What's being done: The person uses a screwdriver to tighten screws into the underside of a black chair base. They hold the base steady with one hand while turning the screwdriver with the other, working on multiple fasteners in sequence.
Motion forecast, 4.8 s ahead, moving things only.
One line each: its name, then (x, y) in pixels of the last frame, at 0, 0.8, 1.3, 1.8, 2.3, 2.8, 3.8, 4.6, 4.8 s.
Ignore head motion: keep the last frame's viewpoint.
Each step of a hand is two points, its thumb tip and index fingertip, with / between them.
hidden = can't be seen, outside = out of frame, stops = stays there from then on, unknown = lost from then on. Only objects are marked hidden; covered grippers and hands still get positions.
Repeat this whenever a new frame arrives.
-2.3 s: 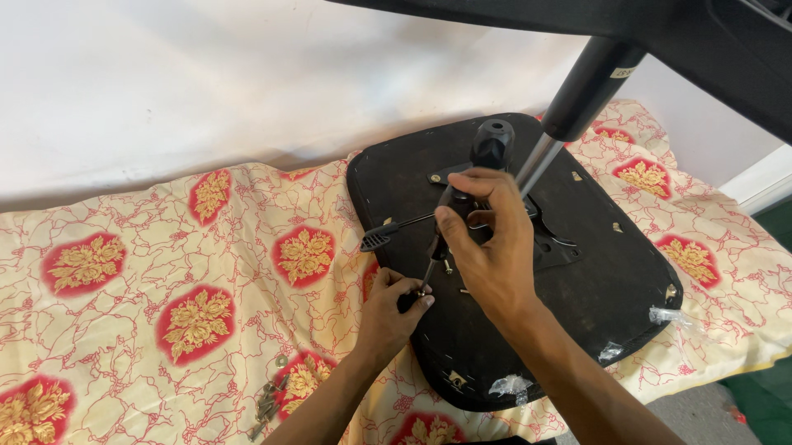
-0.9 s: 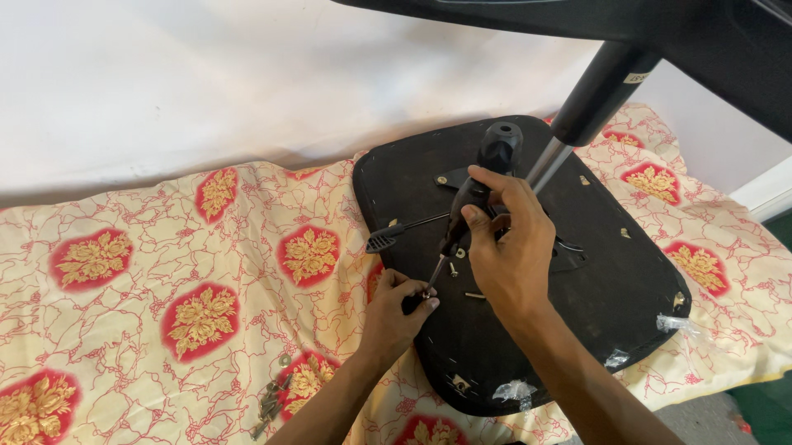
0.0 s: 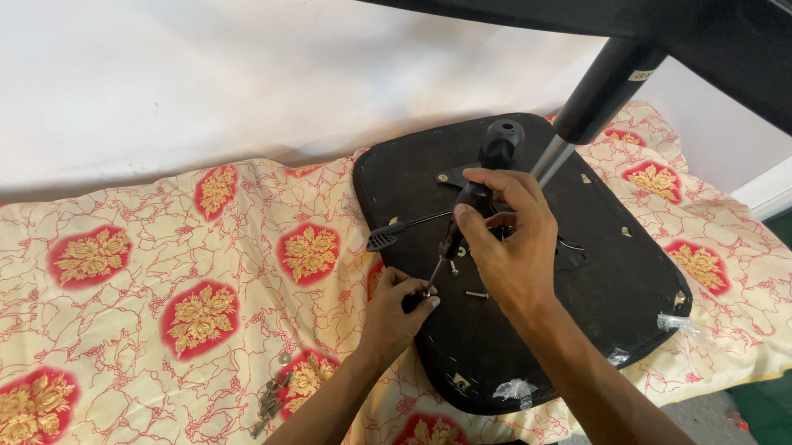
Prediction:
right hand: (464, 207)/(467, 177) (431, 216)/(450, 178) (456, 204)/(457, 163) (439, 211)/(454, 182) (455, 206)/(466, 176) (448, 210)/(456, 174) (436, 218)/(446, 179) (421, 226)/(443, 179) (424, 217)/(447, 186)

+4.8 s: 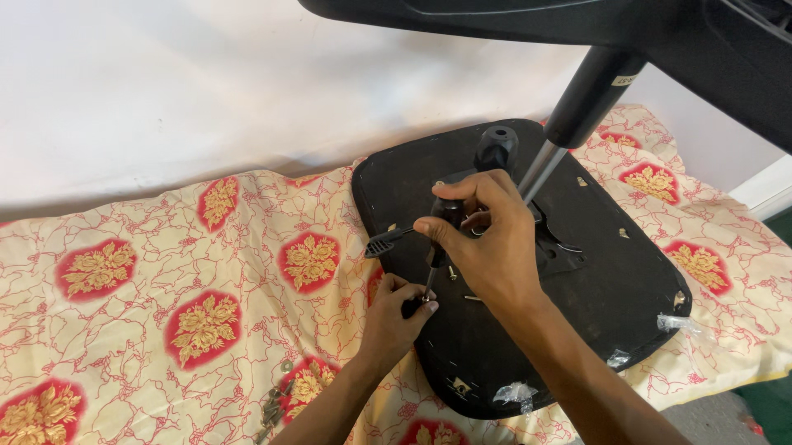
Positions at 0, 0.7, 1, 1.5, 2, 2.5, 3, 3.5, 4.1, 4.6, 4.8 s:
right hand: (418, 223)/(439, 192) (412, 233)/(432, 202) (440, 215)/(442, 185) (443, 211)/(452, 184) (428, 220)/(451, 185) (442, 216)/(450, 175) (458, 208)/(454, 170) (441, 215)/(460, 186) (446, 207)/(465, 185) (438, 215)/(462, 178) (456, 211)/(455, 169)

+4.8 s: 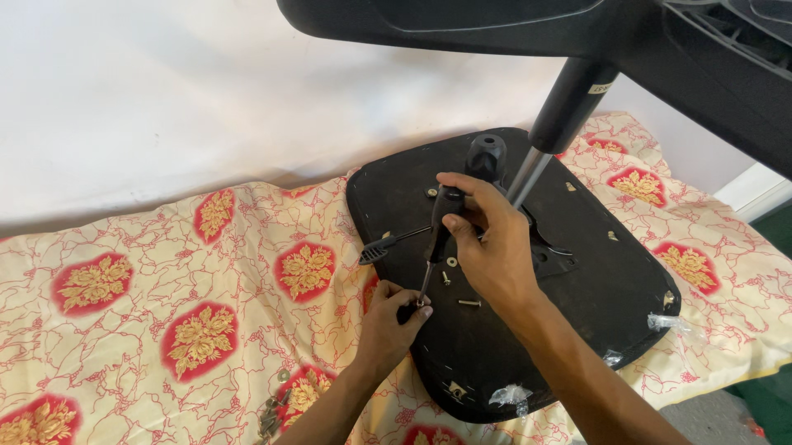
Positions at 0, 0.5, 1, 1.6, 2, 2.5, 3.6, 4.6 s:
right hand: (443, 218)/(441, 177) (432, 215)/(446, 187) (422, 225)/(439, 209) (425, 217)/(434, 192) (439, 220)/(436, 184) (430, 218)/(427, 194) (418, 227)/(431, 192) (431, 221)/(434, 193)

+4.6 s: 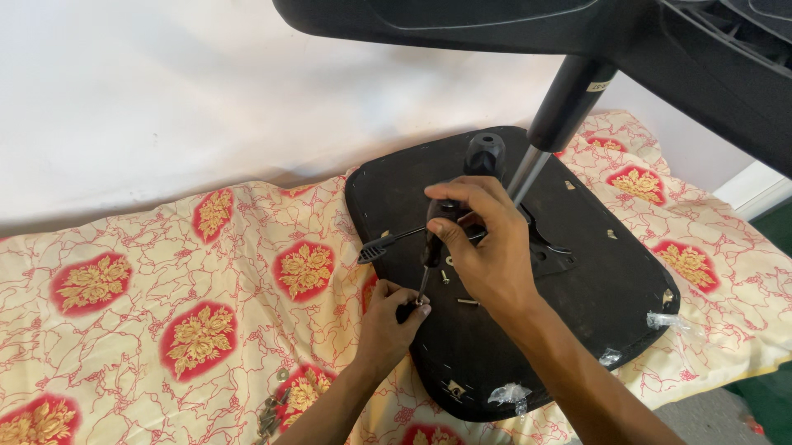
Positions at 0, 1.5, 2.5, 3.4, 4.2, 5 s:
black-handled screwdriver: (433, 245) (424, 245) (434, 247) (420, 251) (425, 255) (418, 259)
right hand: (430, 220)/(432, 192) (425, 228)/(421, 196) (425, 218)/(447, 195) (430, 223)/(418, 195) (411, 230)/(430, 209) (399, 249)/(415, 219)

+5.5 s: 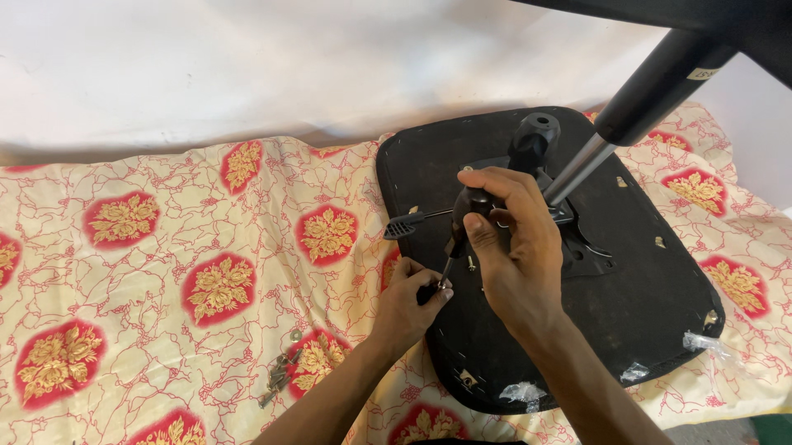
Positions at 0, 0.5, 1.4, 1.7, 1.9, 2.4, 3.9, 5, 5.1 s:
black-handled screwdriver: (459, 235) (463, 234) (471, 235) (469, 243) (471, 241) (490, 234) (493, 237) stops
right hand: (463, 214)/(463, 182) (467, 214)/(478, 170) (479, 209)/(480, 179) (456, 223)/(475, 195) (473, 224)/(479, 190) (504, 216)/(514, 183) (497, 215)/(507, 187) (501, 212)/(512, 183) (500, 212)/(513, 183)

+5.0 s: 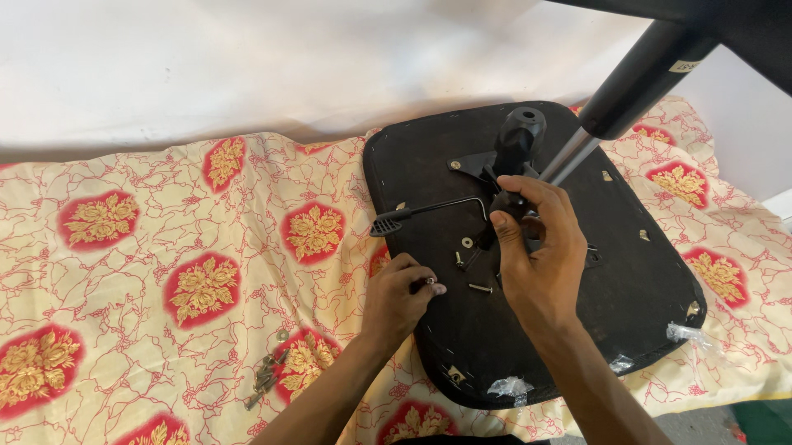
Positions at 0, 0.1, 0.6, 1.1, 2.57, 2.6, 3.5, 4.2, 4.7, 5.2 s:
black-handled screwdriver: (488, 234) (487, 234) (486, 233) (487, 235) (484, 239) (484, 239) (489, 234) (509, 229) (507, 214) (500, 172)
long metal screw: (431, 281) (428, 281) (430, 282) (431, 283) (429, 283) (429, 283) hidden (460, 261) (457, 253) (454, 245)
left hand: (443, 288)/(434, 279) (445, 287)/(429, 281) (437, 282)/(439, 277) (445, 292)/(444, 271) (440, 299)/(438, 278) (437, 297)/(440, 279) (459, 276)/(446, 271) (455, 282)/(457, 262) (457, 266)/(449, 250) (406, 244)/(401, 239)
right hand: (492, 211)/(503, 182) (491, 211)/(503, 182) (490, 210)/(500, 182) (490, 214)/(500, 186) (487, 218)/(497, 190) (487, 218)/(497, 191) (490, 214)/(500, 186) (507, 222)/(536, 185) (516, 211)/(556, 177) (509, 171)/(555, 138)

